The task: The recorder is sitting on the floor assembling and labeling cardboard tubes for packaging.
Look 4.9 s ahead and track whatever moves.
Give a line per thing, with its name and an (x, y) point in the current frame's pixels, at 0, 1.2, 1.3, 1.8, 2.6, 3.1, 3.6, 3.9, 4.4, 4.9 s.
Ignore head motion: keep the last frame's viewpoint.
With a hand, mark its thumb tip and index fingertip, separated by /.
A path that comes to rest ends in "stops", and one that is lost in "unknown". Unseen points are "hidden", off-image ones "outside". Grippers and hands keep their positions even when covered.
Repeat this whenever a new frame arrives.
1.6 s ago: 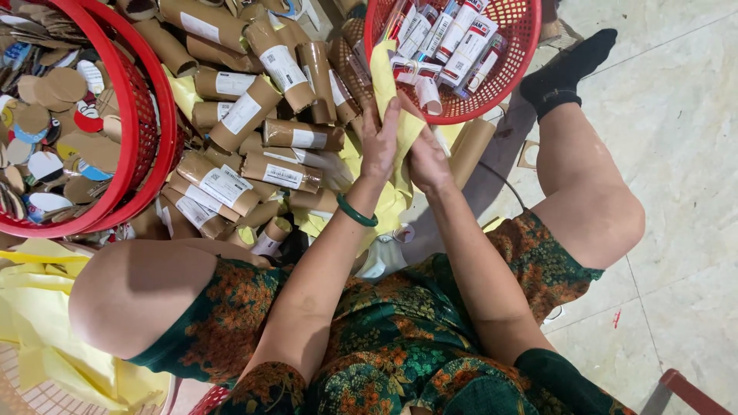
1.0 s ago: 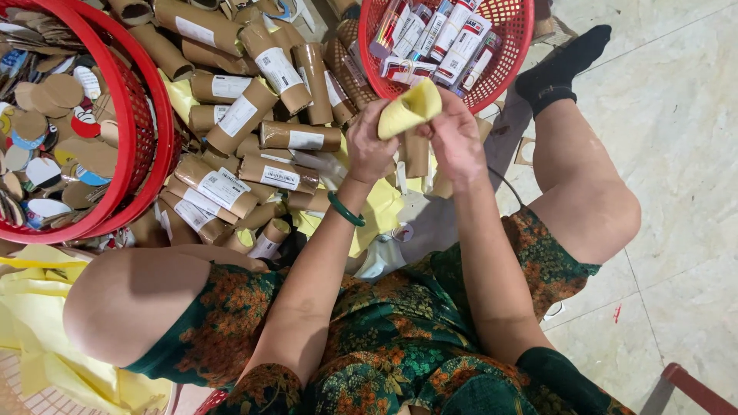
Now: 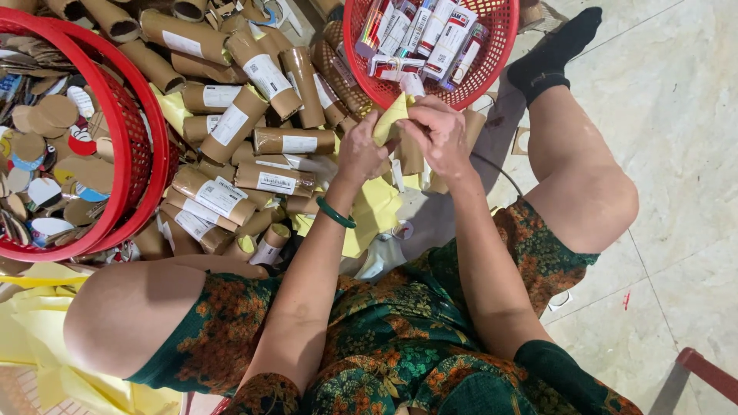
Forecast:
rolled yellow paper bundle: (391, 120) (444, 101) (437, 107) (454, 105) (405, 113) (408, 123) (388, 144) (385, 148) (382, 142) (385, 142)
brown cardboard tube: hidden (369, 141) (370, 141) (383, 146) (377, 153) (380, 156) (385, 151) stops
left hand: (399, 141)/(379, 110) (383, 152)/(366, 142) (383, 152)/(352, 142) (396, 166)/(366, 146) (391, 149)/(374, 119) (396, 155)/(378, 122) (387, 158)/(377, 127) (386, 157)/(376, 125) (384, 155)/(368, 123) (389, 160)/(377, 125)
right hand: (402, 124)/(407, 111) (424, 114)/(428, 105) (418, 122)/(422, 111) (427, 119)/(431, 108) (388, 132)/(397, 115) (388, 139)/(393, 128) (379, 160)/(384, 129) (378, 164)/(381, 133) (377, 154)/(381, 125) (387, 144)/(394, 131)

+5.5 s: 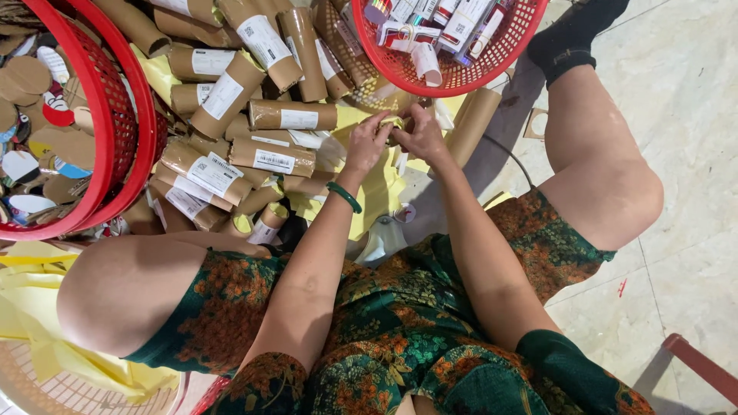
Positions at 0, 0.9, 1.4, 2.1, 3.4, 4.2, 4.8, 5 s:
white shipping label: (426, 63) (426, 63) (401, 61) (368, 79) (400, 107) (443, 93) (402, 115) (407, 118)
white label backing sheet: hidden hidden hidden hidden hidden (376, 88) (314, 139) (314, 139)
left hand: (391, 123)/(388, 109) (383, 129)/(387, 115) (393, 127)/(379, 110) (371, 69)/(378, 70) (397, 106)/(392, 103) (338, 90)/(339, 92) (372, 97)/(378, 89) (358, 101)/(364, 96)
right hand: (397, 130)/(404, 119) (398, 130)/(402, 116) (415, 88)/(412, 72) (396, 104)/(397, 104) (409, 109)/(416, 102) (474, 108)/(475, 106) (413, 108)/(415, 99) (420, 113)/(421, 102)

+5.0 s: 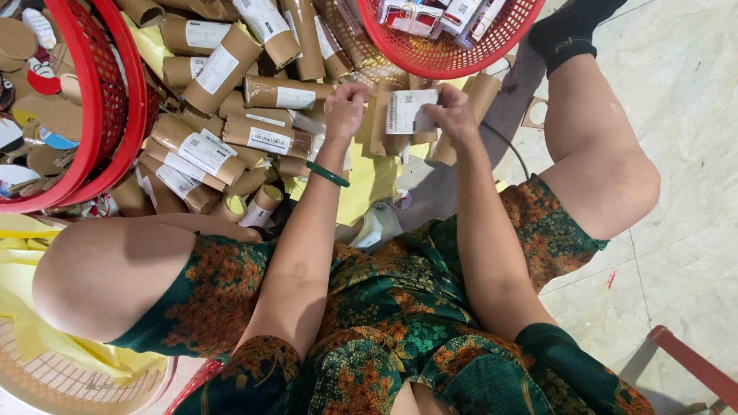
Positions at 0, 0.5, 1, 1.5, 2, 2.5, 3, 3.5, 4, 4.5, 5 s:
brown cardboard tube: (381, 124) (383, 107) (391, 103) (400, 113) (389, 108) (369, 86) (326, 25) stops
white shipping label: (411, 112) (400, 114) (406, 115) (404, 114) (384, 113) (371, 96) (326, 23) stops
red and white product pack: hidden hidden hidden hidden hidden hidden hidden hidden (434, 13) (423, 21) (421, 21)
left hand: (361, 93)/(367, 88) (367, 117)/(367, 111) (399, 147)/(382, 106) (398, 146)/(382, 127) (390, 115)/(394, 114) (388, 126)/(378, 112) (355, 89)/(347, 84) (362, 96)/(363, 101) (367, 81)/(370, 87) (431, 51)/(415, 25) (420, 56)/(409, 35)
right hand: (424, 107)/(425, 96) (413, 115)/(415, 108) (416, 120)/(419, 112) (402, 114)/(415, 103) (390, 100)/(397, 92) (397, 105)/(391, 105) (435, 91)/(431, 88) (402, 87)/(399, 91) (418, 36)/(416, 12) (441, 19)/(433, 17) (430, 29)/(435, 23)

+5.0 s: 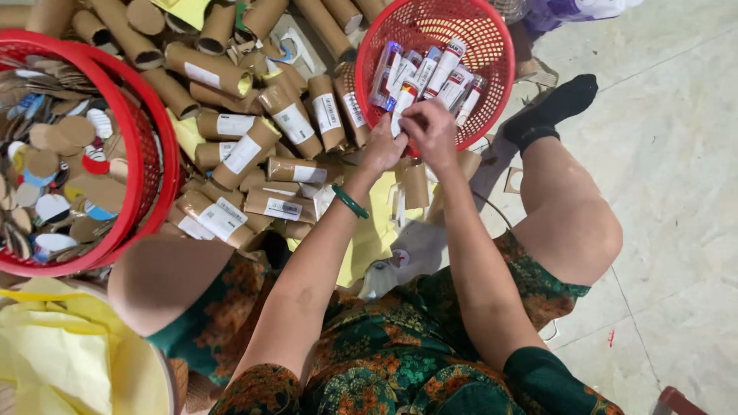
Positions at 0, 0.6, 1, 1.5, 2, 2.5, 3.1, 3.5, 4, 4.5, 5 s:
small red plastic basket: (435, 75) (435, 75) (435, 75) (435, 75) (435, 75) (435, 75) (451, 51) (443, 44) (436, 70) (429, 68) (404, 63)
red and white product pack: (404, 107) (400, 134) (413, 126) (412, 133) (406, 135) (393, 128) (403, 89) (396, 55) (403, 118) (346, 126) (252, 125)
white shipping label: (400, 112) (400, 135) (411, 129) (409, 135) (413, 129) (404, 97) stops
left hand: (404, 133)/(395, 116) (388, 131)/(401, 128) (415, 146)/(398, 115) (413, 151)/(402, 127) (417, 157)/(386, 129) (401, 143)/(386, 135) (410, 102)/(406, 93) (406, 63)/(400, 49) (408, 134)/(403, 124) (363, 135)/(353, 130) (253, 134)/(248, 129)
right hand: (410, 115)/(414, 111) (428, 115)/(433, 105) (408, 130)/(409, 117) (412, 135)/(411, 122) (424, 124)/(430, 122) (418, 153)/(426, 129) (427, 121)/(427, 104) (463, 86)/(459, 73) (433, 146)/(432, 139) (398, 138)/(392, 127) (276, 108)/(268, 95)

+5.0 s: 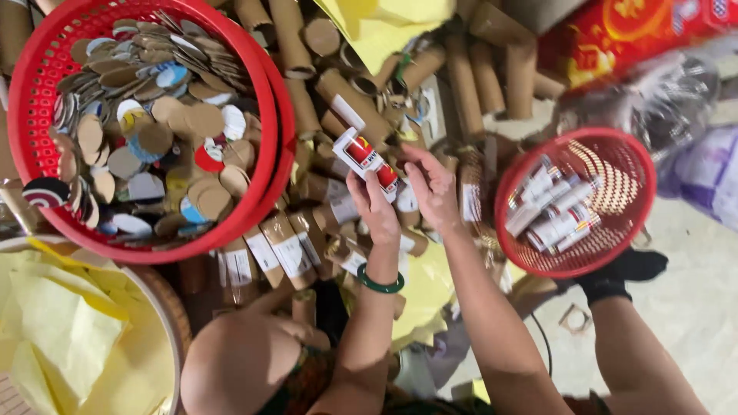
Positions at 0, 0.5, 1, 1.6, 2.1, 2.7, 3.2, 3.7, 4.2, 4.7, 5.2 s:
red and white product pack: (368, 163) (348, 139) (340, 134) (350, 165) (419, 216) (358, 159) (335, 86) (356, 69) (435, 170) (412, 262) (437, 238)
pair of brown cardboard tubes: hidden (340, 41) (345, 26) (394, 106) (444, 250) (555, 380) stops
brown cardboard tube: hidden hidden hidden (380, 50) (380, 50) (380, 50) (379, 39) (358, 23) (558, 229) (539, 351) outside
long brown cardboard tube: (291, 37) (291, 37) (291, 37) (291, 37) (291, 37) (291, 37) (291, 37) (304, 26) (437, 196) (495, 281) (619, 385)
left hand: (367, 175)/(359, 162) (348, 151)/(337, 138) (342, 143)/(333, 133) (359, 168)/(349, 145) (419, 228)/(417, 205) (369, 167)/(360, 152) (349, 93)/(324, 75) (365, 84)/(338, 65) (434, 192)/(424, 161) (419, 270)/(411, 254) (444, 254)/(434, 237)
right hand: (409, 166)/(405, 148) (377, 81)/(372, 59) (340, 75)/(336, 15) (409, 162)/(432, 119) (458, 273)/(468, 233) (398, 165)/(398, 141) (376, 115)/(381, 92) (367, 123)/(377, 88) (469, 201)/(493, 170) (473, 262)/(490, 247) (521, 265)/(523, 254)

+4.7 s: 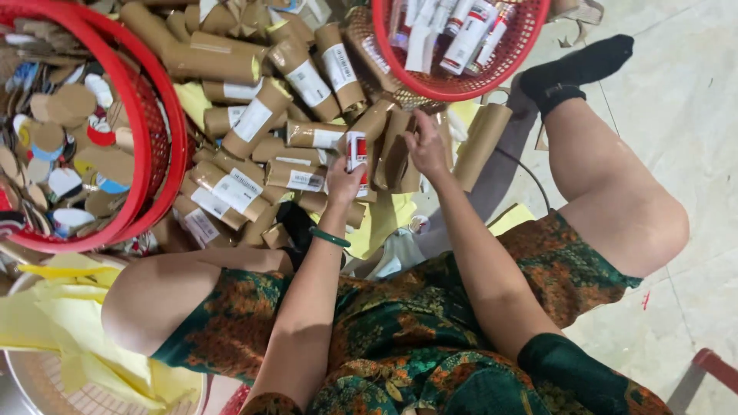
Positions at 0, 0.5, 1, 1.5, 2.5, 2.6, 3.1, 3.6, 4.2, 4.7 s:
red and white product pack: (356, 161) (351, 124) (372, 133) (411, 125) (377, 149) (375, 150) (351, 125) (306, 103) (385, 135) (372, 130)
brown cardboard tube: (394, 148) (450, 150) (450, 150) (450, 150) (450, 150) (450, 150) (450, 150) hidden hidden hidden
long brown cardboard tube: (371, 120) (400, 117) (400, 117) (400, 117) (400, 117) (400, 117) (400, 117) hidden hidden hidden
yellow paper sheets: (381, 221) (381, 221) (381, 221) (381, 221) (384, 209) (379, 209) (384, 215) (388, 140) stops
left hand: (363, 165)/(354, 156) (364, 134)/(350, 125) (381, 132)/(372, 121) (410, 145)/(396, 111) (386, 152)/(380, 146) (385, 154)/(379, 149) (360, 127)/(362, 125) (321, 114)/(315, 115) (391, 141)/(385, 138) (380, 134)/(376, 131)
right hand: (406, 134)/(415, 112) (434, 108)/(434, 98) (453, 97)/(449, 100) (407, 129)/(416, 121) (397, 187)/(402, 186) (393, 185)/(395, 181) (399, 184)/(407, 179) (445, 140)/(441, 129) (435, 135)/(454, 121) (423, 123)/(434, 98)

